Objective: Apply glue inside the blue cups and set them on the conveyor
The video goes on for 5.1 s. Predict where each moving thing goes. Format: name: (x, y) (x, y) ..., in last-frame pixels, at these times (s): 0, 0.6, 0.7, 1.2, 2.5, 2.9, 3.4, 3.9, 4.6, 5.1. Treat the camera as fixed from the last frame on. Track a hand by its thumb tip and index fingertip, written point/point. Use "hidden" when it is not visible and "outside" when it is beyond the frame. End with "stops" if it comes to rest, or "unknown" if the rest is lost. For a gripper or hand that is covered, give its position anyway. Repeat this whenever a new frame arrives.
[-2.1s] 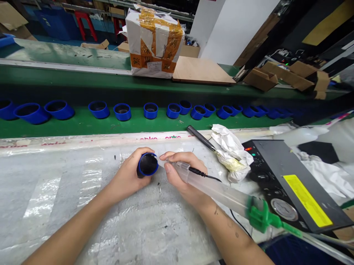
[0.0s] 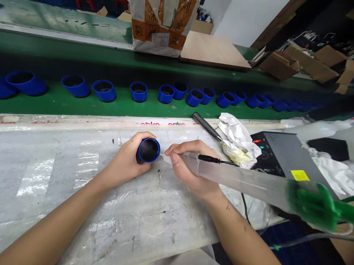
glue syringe with green cap: (249, 183) (247, 182) (245, 182) (240, 184) (242, 186) (238, 182) (241, 180) (242, 177) (232, 170) (251, 152)
blue cup: (148, 150) (147, 151) (147, 151) (146, 151) (147, 153) (149, 154) (149, 153) (149, 153) (151, 152) (48, 94)
left hand: (150, 159)/(155, 141) (153, 160)/(155, 141) (153, 160)/(155, 141) (153, 161)/(156, 142) (155, 162)/(156, 141) (154, 159)/(157, 142) (154, 160)/(157, 141) (151, 160)/(156, 141) (151, 159)/(155, 139) (72, 104)/(47, 90)
right hand: (170, 156)/(173, 156) (165, 161)/(169, 158) (164, 161)/(168, 159) (160, 164)/(164, 162) (154, 159)/(162, 155) (154, 154)/(165, 152) (160, 148)/(167, 146) (170, 146)/(176, 144) (166, 144)/(173, 139) (208, 130)/(207, 133)

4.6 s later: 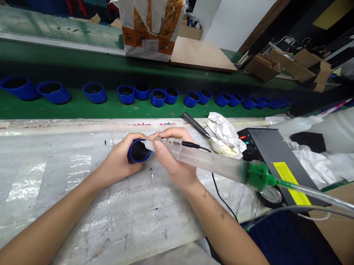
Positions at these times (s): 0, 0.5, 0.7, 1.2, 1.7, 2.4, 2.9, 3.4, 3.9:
glue syringe with green cap: (210, 162) (228, 146) (227, 147) (242, 149) (217, 156) (221, 162) (223, 163) (223, 163) (220, 159)
blue cup: (139, 151) (37, 99) (17, 101) outside stops
blue cup: (54, 92) (54, 92) (54, 92) (124, 138) (145, 158) (143, 158) stops
left hand: (142, 158)/(145, 139) (62, 108)/(37, 95) (39, 106)/(14, 92) (127, 139)/(126, 130) (147, 164)/(148, 144) stops
right hand: (153, 142)/(159, 137) (190, 128)/(191, 131) (188, 128)/(189, 132) (191, 132)/(192, 133) (163, 142)/(169, 141) (163, 147)/(167, 144) (164, 147)/(168, 145) (163, 151)/(167, 149) (161, 154)/(164, 152)

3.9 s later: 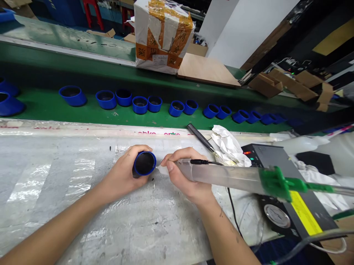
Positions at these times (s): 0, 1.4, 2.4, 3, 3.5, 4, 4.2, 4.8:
glue syringe with green cap: (224, 176) (211, 175) (217, 175) (221, 172) (226, 173) (232, 171) (227, 168) (243, 175)
blue cup: (144, 164) (143, 165) (144, 165) (145, 165) (144, 164) (67, 112) (34, 102) (4, 103)
blue cup: (106, 99) (106, 99) (106, 99) (106, 99) (106, 99) (106, 99) (106, 99) (135, 146)
left hand: (147, 170)/(151, 152) (148, 174)/(151, 153) (149, 173)/(153, 153) (146, 173)/(152, 152) (145, 171)/(150, 152) (81, 117)/(62, 104) (54, 102)/(34, 93) (137, 154)/(137, 137)
right hand: (164, 165)/(168, 163) (151, 166)/(156, 163) (158, 156)/(164, 154) (165, 151)/(173, 151) (173, 151)/(180, 147) (194, 145)/(194, 145) (193, 144)/(193, 145) (190, 148)/(190, 148)

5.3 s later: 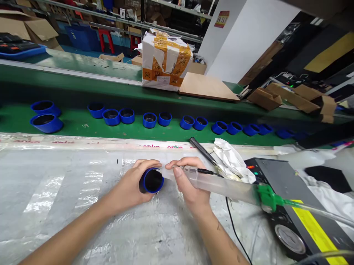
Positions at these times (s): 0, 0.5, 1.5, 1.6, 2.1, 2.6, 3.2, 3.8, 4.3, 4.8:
glue syringe with green cap: (227, 188) (227, 189) (236, 193) (235, 193) (235, 192) (231, 192) (222, 191) (218, 188) (220, 189) (222, 192)
right hand: (173, 167)/(177, 167) (174, 166)/(177, 167) (175, 171)/(177, 173) (174, 172)/(176, 173) (174, 175)/(176, 177) (170, 182)/(173, 184) (164, 184)/(168, 187) (161, 183)/(165, 183) (160, 183)/(165, 184) (159, 178)/(163, 178)

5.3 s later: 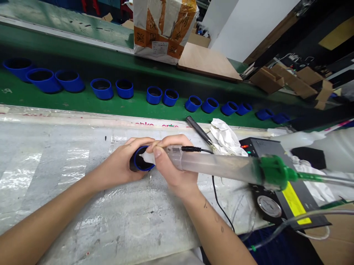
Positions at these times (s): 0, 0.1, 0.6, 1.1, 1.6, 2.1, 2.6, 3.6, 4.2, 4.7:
glue syringe with green cap: (218, 165) (220, 165) (226, 164) (228, 159) (233, 160) (227, 160) (219, 163) (225, 166) stops
blue cup: (143, 159) (143, 159) (144, 159) (144, 158) outside outside outside hidden hidden hidden
blue cup: (44, 80) (44, 80) (44, 80) (44, 80) (44, 80) outside (144, 158) (147, 156) stops
left hand: (148, 169)/(156, 143) (148, 169)/(156, 143) (147, 169)/(155, 143) (146, 169)/(156, 144) (27, 86)/(4, 79) (80, 101)/(74, 101) (148, 169)/(152, 138) (149, 168)/(153, 142) stops
right hand: (152, 150)/(159, 149) (153, 148)/(159, 148) (162, 143)/(167, 143) (168, 140)/(172, 142) (183, 136)/(184, 136) (182, 136)/(181, 138) (171, 142)/(172, 144) (171, 145)/(174, 147) (169, 147)/(171, 151) (169, 149)/(172, 153)

